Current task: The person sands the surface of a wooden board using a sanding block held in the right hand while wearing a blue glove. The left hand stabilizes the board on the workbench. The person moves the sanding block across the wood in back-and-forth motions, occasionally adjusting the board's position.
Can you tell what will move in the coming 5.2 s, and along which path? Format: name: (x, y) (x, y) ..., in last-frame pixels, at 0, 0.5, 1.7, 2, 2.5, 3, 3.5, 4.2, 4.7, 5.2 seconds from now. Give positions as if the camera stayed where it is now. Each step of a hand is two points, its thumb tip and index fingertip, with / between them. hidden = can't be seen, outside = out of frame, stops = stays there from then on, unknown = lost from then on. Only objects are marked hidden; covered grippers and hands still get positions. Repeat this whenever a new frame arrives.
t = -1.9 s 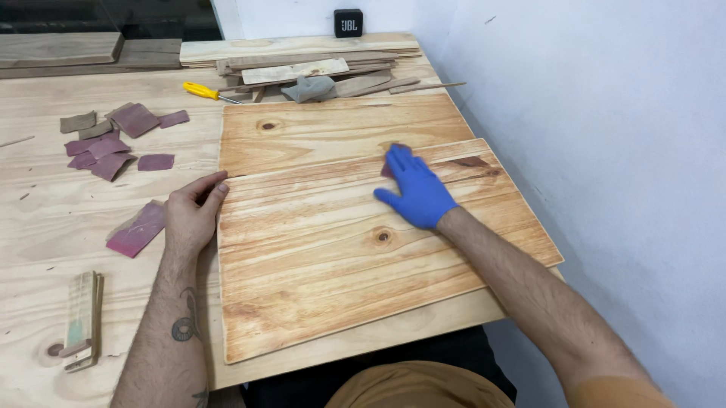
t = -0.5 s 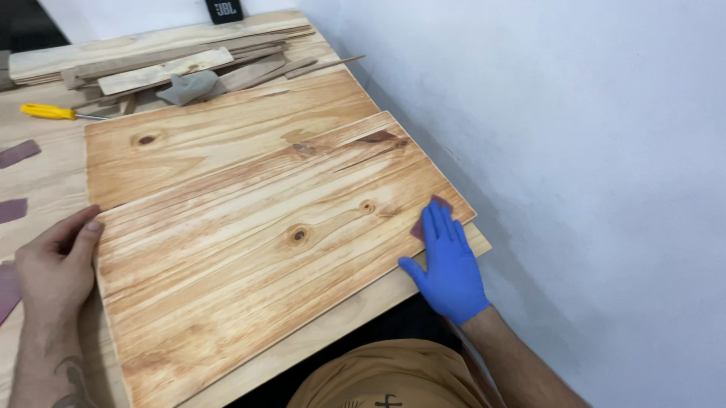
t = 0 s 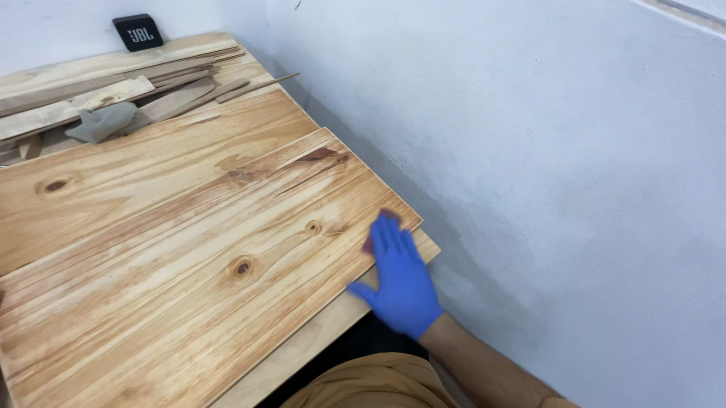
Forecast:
maroon sandpaper piece: (382, 232) (355, 216) (309, 214) (290, 207) (216, 320) (192, 332) (204, 228) (170, 369) (209, 272) (280, 310)
right hand: (349, 285)/(378, 226) (325, 263)/(350, 203) (298, 266)/(306, 200) (289, 267)/(271, 203) (238, 375)/(202, 304) (215, 391)/(181, 314) (199, 280)/(199, 220) outside/(158, 343) (234, 330)/(201, 254) (292, 386)/(268, 295)

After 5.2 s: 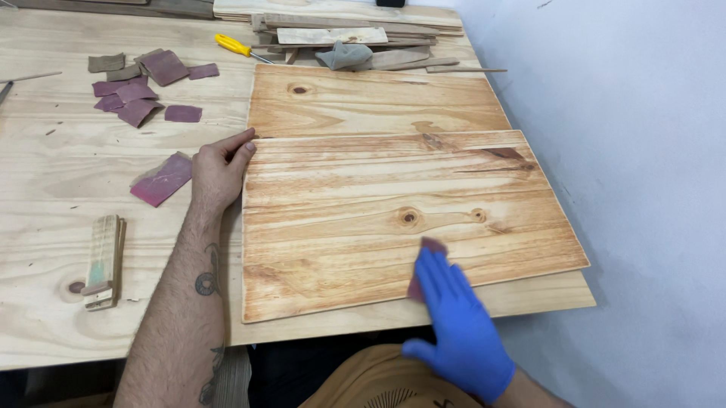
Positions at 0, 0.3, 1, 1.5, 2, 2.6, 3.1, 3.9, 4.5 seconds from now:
maroon sandpaper piece: (427, 269) (404, 225) (314, 246) (306, 193) (280, 159) (248, 162) (245, 163) (267, 276) (301, 281)
left hand: (250, 145)/(251, 132) (251, 144)/(253, 128) (249, 143)/(250, 128) (247, 142)/(249, 128) (235, 144)/(235, 123) (227, 144)/(234, 124) (233, 145)/(236, 125) stops
right hand: (404, 335)/(425, 251) (373, 302)/(388, 228) (310, 312)/(307, 227) (295, 251)/(304, 180) (262, 220)/(270, 157) (227, 224)/(237, 160) (224, 223)/(235, 162) (254, 363)/(256, 261) (295, 370)/(289, 265)

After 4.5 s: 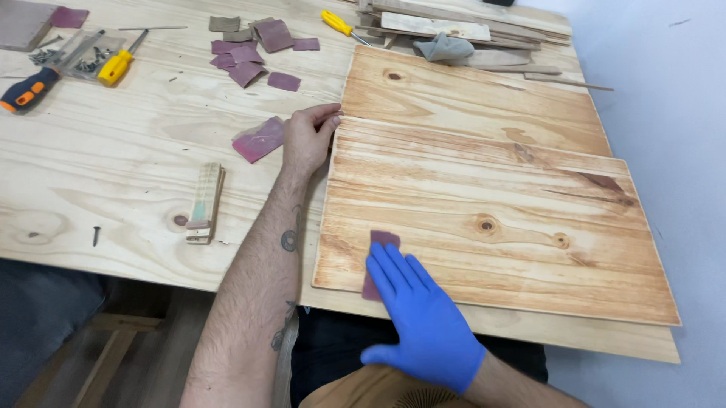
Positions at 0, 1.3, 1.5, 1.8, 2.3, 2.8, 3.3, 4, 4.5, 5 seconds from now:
maroon sandpaper piece: (381, 265) (413, 140) (407, 205) (469, 243) (478, 268) (456, 231) (450, 180) (460, 243) (528, 190) (590, 186)
left hand: (339, 118)/(341, 106) (354, 124)/(350, 106) stops
right hand: (360, 347)/(374, 248) (372, 186)/(402, 138) (392, 268)/(397, 194) (438, 301)/(467, 228) (439, 320)/(486, 249) (428, 289)/(456, 213) (419, 225)/(449, 172) (441, 296)/(462, 219) (490, 224)/(523, 182) (543, 211)/(577, 175)

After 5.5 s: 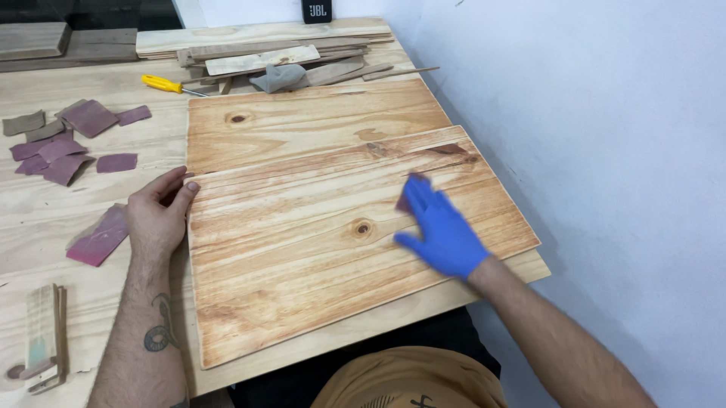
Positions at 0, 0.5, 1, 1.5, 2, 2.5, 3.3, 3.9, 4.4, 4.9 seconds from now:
maroon sandpaper piece: (412, 194) (389, 261) (425, 218) (477, 164) (453, 187) (423, 258) (518, 227) (464, 253) (482, 220) (498, 205)
left hand: (192, 184)/(184, 170) (192, 184)/(184, 170) (190, 185)/(183, 171) (190, 184)/(182, 169) (190, 185)/(182, 171) (189, 186)/(180, 172) (185, 187)/(177, 172) (175, 187)/(171, 173) (175, 188)/(170, 174) (175, 191)/(179, 182)
right hand: (393, 249)/(396, 209) (372, 320)/(385, 237) (397, 262)/(427, 203) (441, 189)/(467, 158) (418, 226)/(444, 174) (395, 307)/(420, 234) (463, 266)/(500, 221) (423, 300)/(474, 233) (435, 259)/(481, 211) (443, 237)/(485, 200)

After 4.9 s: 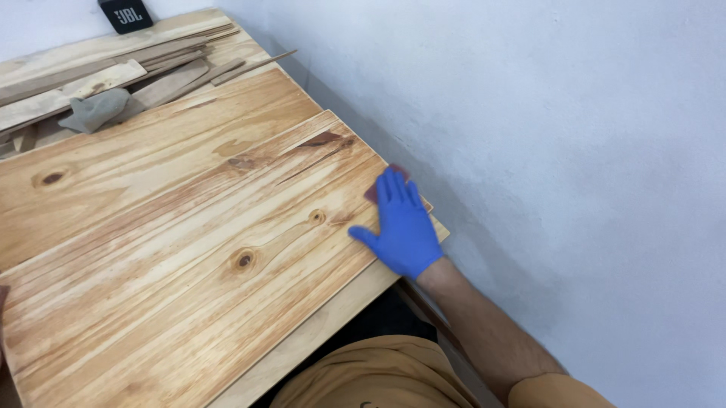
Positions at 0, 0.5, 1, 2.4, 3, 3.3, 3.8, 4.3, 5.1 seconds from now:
maroon sandpaper piece: (387, 186) (351, 185) (288, 260) (291, 143) (258, 162) (227, 194) (236, 214) (217, 260) (222, 323)
left hand: (7, 288)/(11, 273) (3, 285)/outside outside outside (1, 289)/outside outside outside outside outside
right hand: (342, 237)/(375, 184) (327, 225)/(335, 168) (297, 340)/(277, 250) (267, 184)/(283, 134) (254, 221)/(245, 173) (225, 256)/(227, 192) (255, 288)/(224, 225) (224, 339)/(217, 256) (265, 397)/(213, 308)

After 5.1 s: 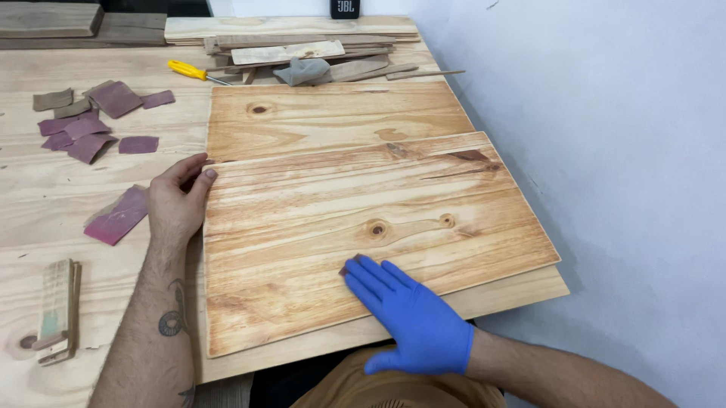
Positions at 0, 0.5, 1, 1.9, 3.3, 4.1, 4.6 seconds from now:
maroon sandpaper piece: (355, 269) (366, 153) (377, 151) (436, 161) (470, 255) (504, 178) (425, 207)
left hand: (211, 172)/(207, 158) (209, 172)/(203, 153) (208, 173)/(202, 153) (209, 170)/(204, 157) (196, 173)/(198, 176) (208, 174)/(204, 161) (210, 172)/(206, 159)
right hand: (365, 346)/(353, 254) (342, 201)/(361, 154) (366, 208)/(360, 164) (410, 203)/(424, 157) (430, 322)/(450, 250) (461, 208)/(491, 169) (401, 280)/(409, 204)

